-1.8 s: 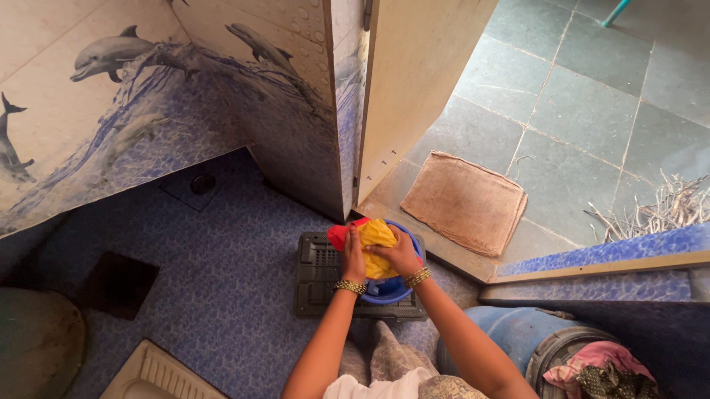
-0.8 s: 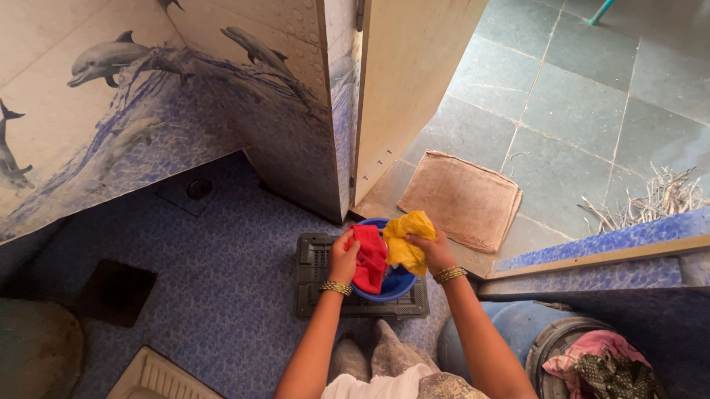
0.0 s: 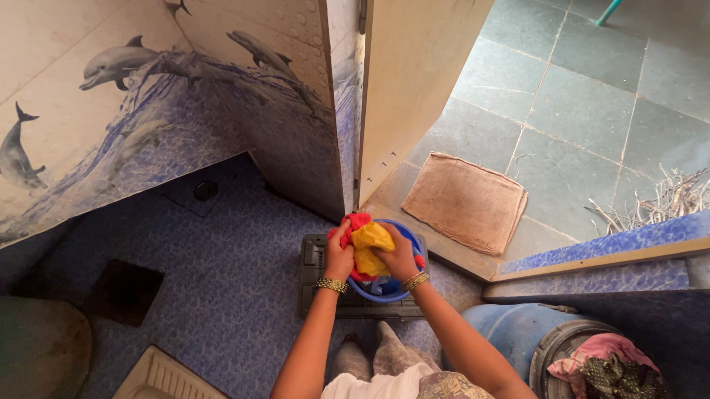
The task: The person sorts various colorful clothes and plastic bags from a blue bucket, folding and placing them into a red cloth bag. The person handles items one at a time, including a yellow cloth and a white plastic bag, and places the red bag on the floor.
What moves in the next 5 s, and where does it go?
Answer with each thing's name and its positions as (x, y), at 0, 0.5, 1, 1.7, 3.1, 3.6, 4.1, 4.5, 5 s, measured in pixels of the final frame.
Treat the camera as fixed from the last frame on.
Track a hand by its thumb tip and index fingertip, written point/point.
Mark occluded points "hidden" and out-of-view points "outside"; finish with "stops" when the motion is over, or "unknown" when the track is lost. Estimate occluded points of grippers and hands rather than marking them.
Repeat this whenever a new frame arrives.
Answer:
red cloth bag: (353, 227) (344, 232) (344, 248) (344, 247) (376, 256) (359, 253) (332, 248) (356, 247) (354, 250)
yellow cloth: (372, 246) (372, 248) hidden hidden (372, 258) (353, 247) (353, 250) (353, 253) (353, 256)
left hand: (350, 244)/(350, 219) (360, 245)/(366, 222) (369, 259)/(379, 237) (369, 261)/(379, 243) (359, 254)/(370, 232) (335, 247)/(341, 222) (359, 252)/(362, 221) (377, 259)/(383, 228) (341, 255)/(339, 225)
right hand: (372, 249)/(376, 224) (371, 253)/(375, 228) (368, 266)/(370, 256) (372, 274)/(365, 261) (382, 268)/(375, 250) (376, 262)/(365, 243) (371, 260)/(359, 251) (370, 265)/(362, 258) (381, 253)/(373, 248)

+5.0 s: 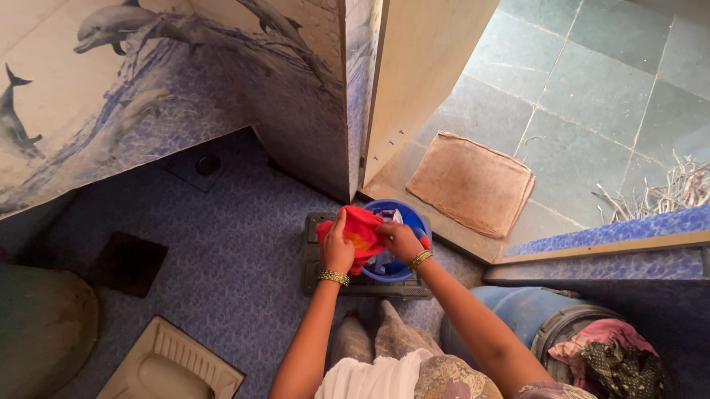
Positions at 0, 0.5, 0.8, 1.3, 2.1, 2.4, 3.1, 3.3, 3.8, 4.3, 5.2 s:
red cloth bag: (357, 234) (347, 234) (350, 230) (348, 240) (349, 241) (348, 242) (350, 242) (351, 242) (347, 243) (345, 246) (340, 246)
yellow cloth: (356, 239) (345, 239) (346, 242) (348, 248) (347, 248) (346, 249) (346, 250) (346, 250) (346, 250) (344, 252) hidden
dark blue cleaner bottle with red cap: (422, 238) (422, 238) (422, 238) (416, 239) (412, 242) (412, 239) (411, 233) (407, 232) (390, 234) (388, 236) (363, 243)
left hand: (344, 238)/(343, 208) (342, 235)/(335, 205) (346, 231)/(340, 204) (341, 242)/(341, 218) (343, 246)/(343, 223) (342, 247)/(341, 223) (345, 247)/(341, 220) (344, 248)/(339, 220) (336, 246)/(325, 219) stops
right hand: (384, 238)/(376, 232) (397, 250)/(393, 246) (400, 254)/(394, 248) (400, 245)/(394, 242) (417, 242)/(418, 235) (415, 247)/(419, 235) (416, 238)/(421, 222) (414, 236)/(418, 219) (406, 237)/(405, 219) (402, 238)/(406, 221) (384, 247)/(384, 227)

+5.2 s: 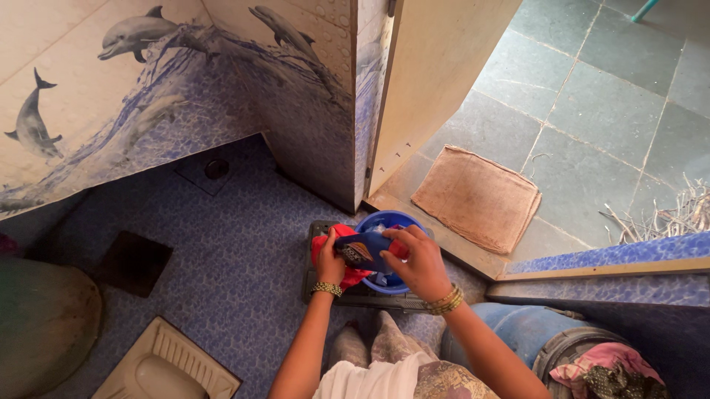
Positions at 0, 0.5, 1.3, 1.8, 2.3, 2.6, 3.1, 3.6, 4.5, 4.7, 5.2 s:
red cloth bag: (342, 253) (318, 241) (324, 227) (316, 223) (320, 207) (318, 211) (321, 224) (332, 225) (346, 273) (340, 277) (328, 256)
dark blue cleaner bottle with red cap: (365, 250) (355, 257) (359, 268) (358, 262) (359, 249) (361, 246) (369, 245) hidden hidden hidden (312, 259)
left hand: (337, 254)/(332, 226) (338, 252)/(344, 227) (349, 260)/(361, 245) (346, 263)/(346, 233) (341, 257)/(338, 256) (347, 259)/(342, 249) (357, 268)/(358, 264) (343, 271)/(341, 263) (335, 256)/(336, 257) (317, 252)/(319, 251) (322, 261)/(299, 245)
right hand: (386, 255)/(387, 235) (363, 266)/(369, 252) (351, 281)/(357, 259) (350, 265)/(358, 249) (349, 251)/(366, 236) (350, 247)/(365, 237) (358, 243)/(368, 239) (361, 240)/(355, 240) (350, 252)/(349, 258) (347, 259)/(354, 262) (347, 249)/(353, 253)

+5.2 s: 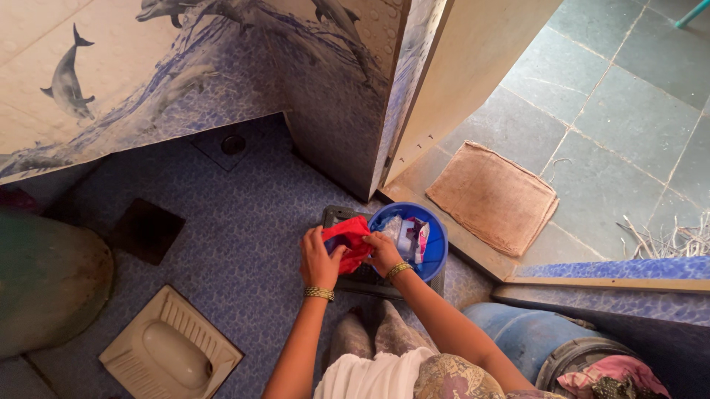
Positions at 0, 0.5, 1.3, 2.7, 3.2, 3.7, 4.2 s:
red cloth bag: (347, 243) (351, 251) (362, 255) (360, 253) (359, 256) (357, 261) (355, 263)
left hand: (343, 247)/(321, 229) (338, 262)/(325, 244) (354, 263)/(362, 248) (357, 260)/(348, 241) (354, 264)/(350, 245) (351, 266)/(349, 251) (352, 271)/(349, 257)
right hand: (365, 237)/(371, 241) (363, 236)/(368, 235) (380, 235)/(381, 222) (387, 243)/(392, 240) (389, 252)/(396, 227) (388, 252)/(399, 232) (398, 246)/(396, 236)

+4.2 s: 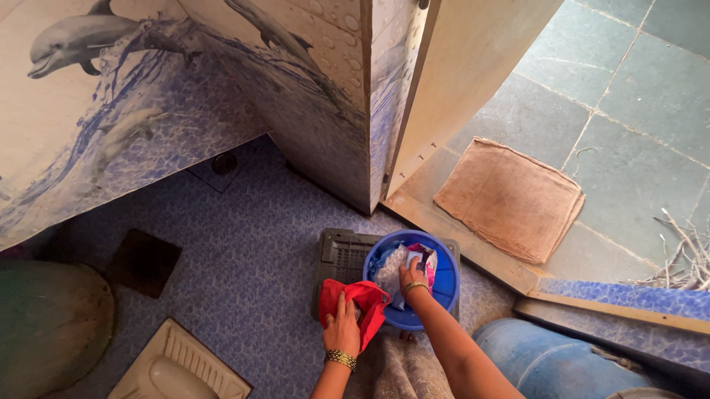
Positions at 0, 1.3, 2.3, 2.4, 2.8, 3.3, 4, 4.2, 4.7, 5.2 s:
pale blue plastic soap holder: (412, 267) (413, 280) (403, 297) (401, 298) (401, 301) (401, 303) (402, 300) (400, 301) (403, 277) (399, 283)
white plastic bag: (389, 269) (389, 269) (389, 273) (391, 273) (394, 273) (396, 270) (401, 269) (403, 270) (384, 250) (389, 245)
blue plastic bag: (378, 263) (378, 263) (382, 248) (385, 253) hidden hidden hidden hidden (419, 317) (436, 350)
right hand: (404, 277)/(401, 265) (399, 290)/(393, 287) (392, 300)/(390, 296) (396, 305)/(391, 302) (401, 302)/(389, 296) (407, 300)/(394, 296) (410, 300)/(397, 293) (409, 306)/(393, 292) (411, 297)/(396, 287) (413, 296)/(399, 285)

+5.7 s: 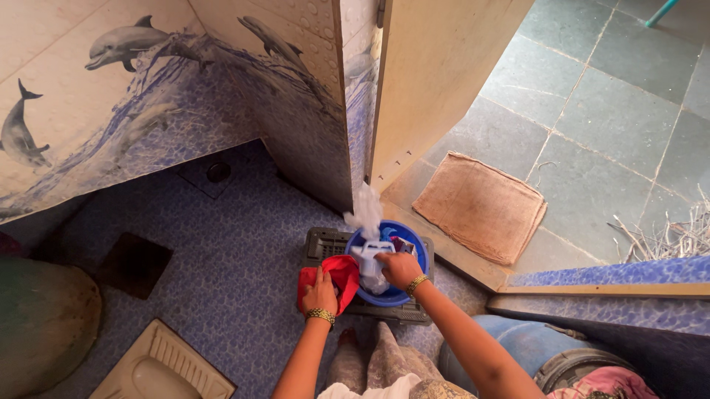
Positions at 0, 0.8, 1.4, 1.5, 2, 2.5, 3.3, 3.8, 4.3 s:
red cloth bag: (333, 283) (333, 269) (320, 257) (318, 255) (314, 260) (316, 264) (322, 254) (322, 260) (315, 285)
pale blue plastic soap holder: (374, 262) (378, 236) (351, 255) (349, 258) (345, 268) (343, 275) (340, 287) (338, 287) (332, 292)
left hand: (334, 289)/(326, 273) (336, 276)/(326, 261) (339, 276)/(317, 251) (341, 277)/(315, 249) (339, 265)/(320, 240) (337, 279)/(327, 248) (330, 265)/(323, 246) (329, 270)/(323, 253) (328, 278)/(311, 260)
right hand: (386, 270)/(376, 258) (387, 247)/(396, 236) (364, 274)/(374, 257) (362, 276)/(371, 257) (353, 292)/(357, 267) (349, 295)/(348, 269) (358, 258)/(355, 257) (351, 259)/(345, 256) (334, 286)/(329, 264)

